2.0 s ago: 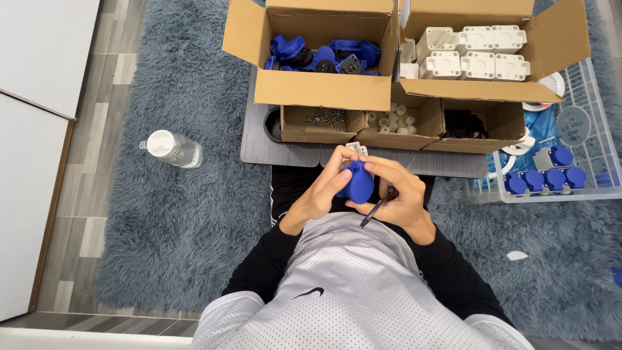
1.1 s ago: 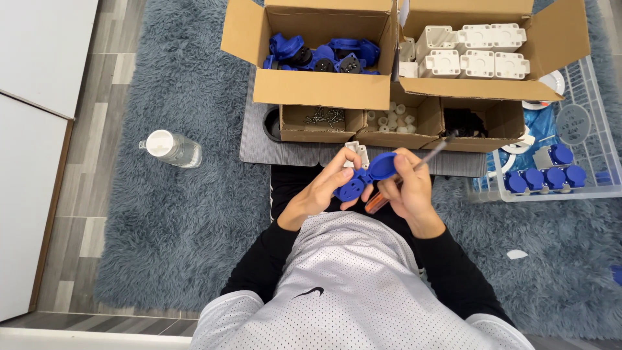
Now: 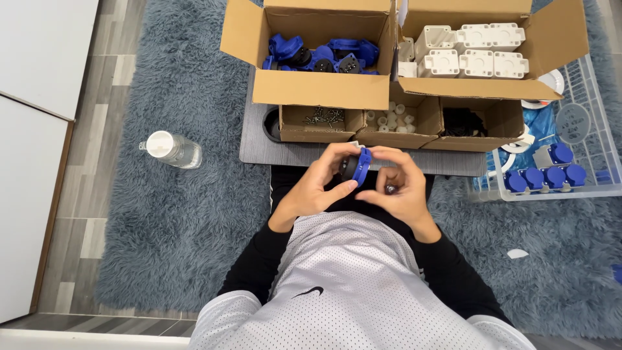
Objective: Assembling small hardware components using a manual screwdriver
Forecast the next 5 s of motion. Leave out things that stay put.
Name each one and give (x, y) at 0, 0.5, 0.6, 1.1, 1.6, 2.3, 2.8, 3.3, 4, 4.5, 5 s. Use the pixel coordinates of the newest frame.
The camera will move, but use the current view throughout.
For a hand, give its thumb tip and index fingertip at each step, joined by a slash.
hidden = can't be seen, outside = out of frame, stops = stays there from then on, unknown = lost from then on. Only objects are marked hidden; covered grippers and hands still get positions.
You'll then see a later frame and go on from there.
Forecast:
blue socket insert with hinged lid: (357, 168) (359, 169) (361, 167) (357, 166) (355, 165) (277, 54) (318, 42) stops
white plastic socket housing: (355, 146) (355, 146) (355, 146) (355, 146) (355, 146) (355, 146) (355, 146) (354, 155) (373, 169) (372, 167) (371, 161)
orange-handled screwdriver: (391, 188) (406, 184) (409, 185) (408, 189) (402, 192) (391, 205) (393, 204) (390, 206) (402, 209) stops
left hand: (355, 183)/(359, 148) (361, 185)/(364, 155) (364, 189)/(360, 143) (360, 184)/(360, 148) (354, 177)/(359, 148) (291, 69)/(279, 23) (314, 100)/(311, 80) (373, 176)/(344, 139) (369, 192)/(361, 149) (345, 163)/(358, 142) (363, 187)/(355, 148)
right hand: (359, 194)/(378, 154) (378, 167)/(375, 150) (381, 169)/(378, 154) (375, 176)/(380, 144) (371, 177)/(370, 165) (373, 208)/(376, 198) (390, 208)/(389, 201) (382, 203)/(382, 197) (374, 187)/(392, 155) (364, 185)/(384, 158) (364, 194)/(386, 156)

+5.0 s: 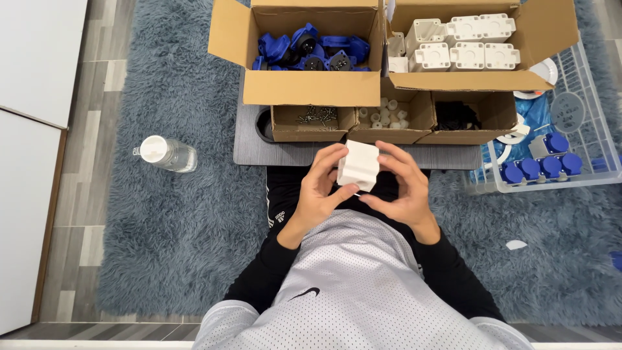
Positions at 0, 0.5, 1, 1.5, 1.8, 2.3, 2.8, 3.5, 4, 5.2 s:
white plastic socket housing: (359, 166) (354, 175) (361, 180) (367, 184) (360, 184) (362, 178) (421, 29) (395, 36) (405, 42) (405, 42)
assembled white socket with blue lid: (509, 172) (509, 172) (509, 172) (509, 172) (509, 172) (509, 172) (509, 172) (509, 172) (509, 172) (557, 153)
left hand: (358, 188)/(347, 149) (367, 201)/(337, 151) (369, 207)/(344, 155) (369, 220)/(350, 155) (349, 190)/(356, 150) (359, 199)/(354, 166) (347, 174)/(346, 150) (343, 175)/(341, 152) (343, 173)/(344, 159) (349, 176)/(348, 161)
right hand: (359, 196)/(378, 156) (368, 194)/(374, 163) (397, 183)/(380, 148) (382, 197)/(377, 146) (366, 196)/(374, 162) (374, 194)/(373, 155) (420, 41)/outside (397, 30)/(405, 8) unknown

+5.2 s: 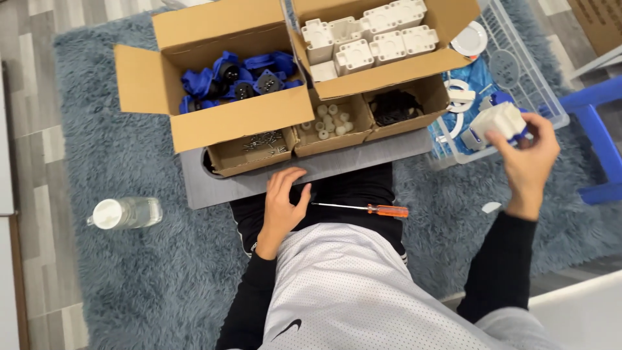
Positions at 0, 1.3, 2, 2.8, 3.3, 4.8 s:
assembled white socket with blue lid: (499, 124) (298, 184) (297, 185) (301, 184) stops
right hand: (486, 136)/(517, 116) (311, 191)/(308, 165) stops

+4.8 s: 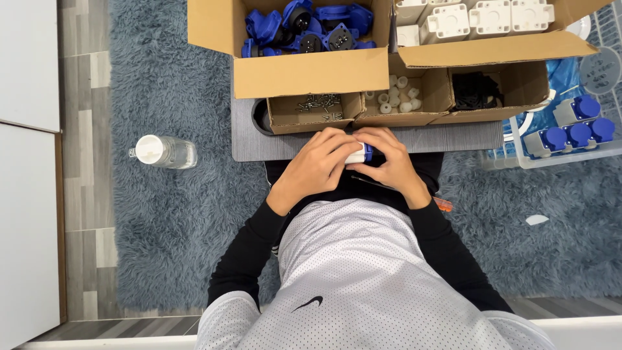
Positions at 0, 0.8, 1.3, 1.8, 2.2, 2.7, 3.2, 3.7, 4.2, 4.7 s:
orange-handled screwdriver: (398, 191) (398, 191) (398, 191) (400, 194) (417, 184) (436, 160) (434, 157) (433, 157) (430, 160) (427, 161)
left hand: (348, 152)/(364, 146) (351, 142)/(358, 141) (377, 121)/(376, 124) (378, 128)/(374, 127) (366, 163)/(359, 141) (365, 158)/(356, 133) (366, 158)/(356, 134) (366, 159)/(356, 135) (358, 162)/(355, 134) (358, 160)/(353, 135)
right hand: (349, 164)/(354, 136) (350, 165)/(354, 136) (352, 168)/(367, 132) (428, 209)/(428, 191) (443, 190)/(440, 178) (479, 161)/(478, 154) (471, 156)/(469, 150) (464, 169)/(472, 158) (457, 164)/(457, 154) (457, 153)/(451, 151)

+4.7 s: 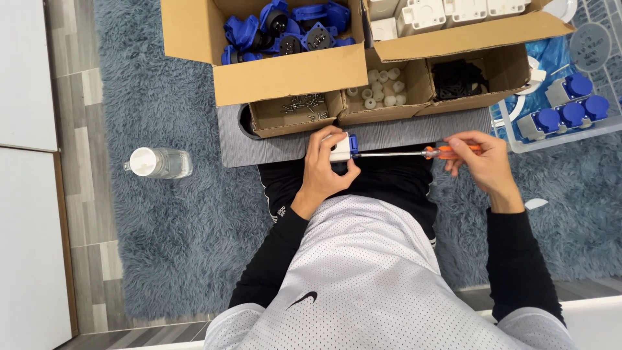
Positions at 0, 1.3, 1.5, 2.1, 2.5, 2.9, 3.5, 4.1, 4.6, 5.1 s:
orange-handled screwdriver: (422, 154) (423, 152) (423, 149) (426, 150) (425, 151) (426, 149) (428, 149) (441, 141) (436, 147) (432, 151)
left hand: (351, 159)/(342, 134) (350, 158)/(342, 136) (351, 157)/(342, 135) (351, 158)/(342, 135) (351, 158)/(342, 134) (351, 158)/(343, 134) (355, 153)/(357, 144) (334, 138)/(322, 138) (353, 161)/(344, 133) (361, 162)/(348, 138)
right hand: (453, 143)/(447, 141) (453, 146)/(453, 139) (454, 155)/(460, 139) (458, 159)/(465, 141) (457, 147)/(452, 141) (457, 159)/(461, 150) (462, 159)/(471, 156) (484, 148)/(490, 134) (484, 145)/(489, 138) (477, 148)/(481, 141)

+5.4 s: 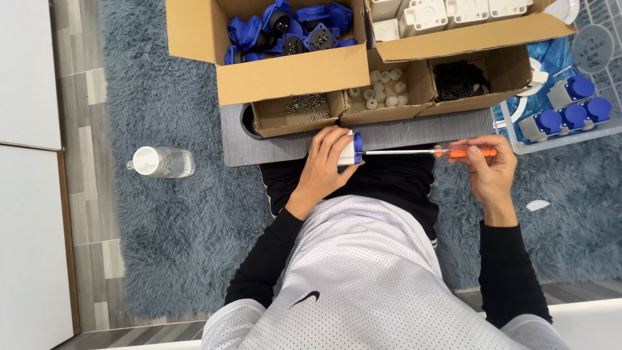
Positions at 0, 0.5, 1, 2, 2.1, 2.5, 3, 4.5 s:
right hand: (471, 149)/(476, 143) (462, 160)/(472, 150) (457, 153)/(454, 148) (452, 159)/(451, 144) (455, 148)/(448, 147) (454, 168)/(460, 148) (459, 161)/(461, 147) (457, 156)/(454, 143)

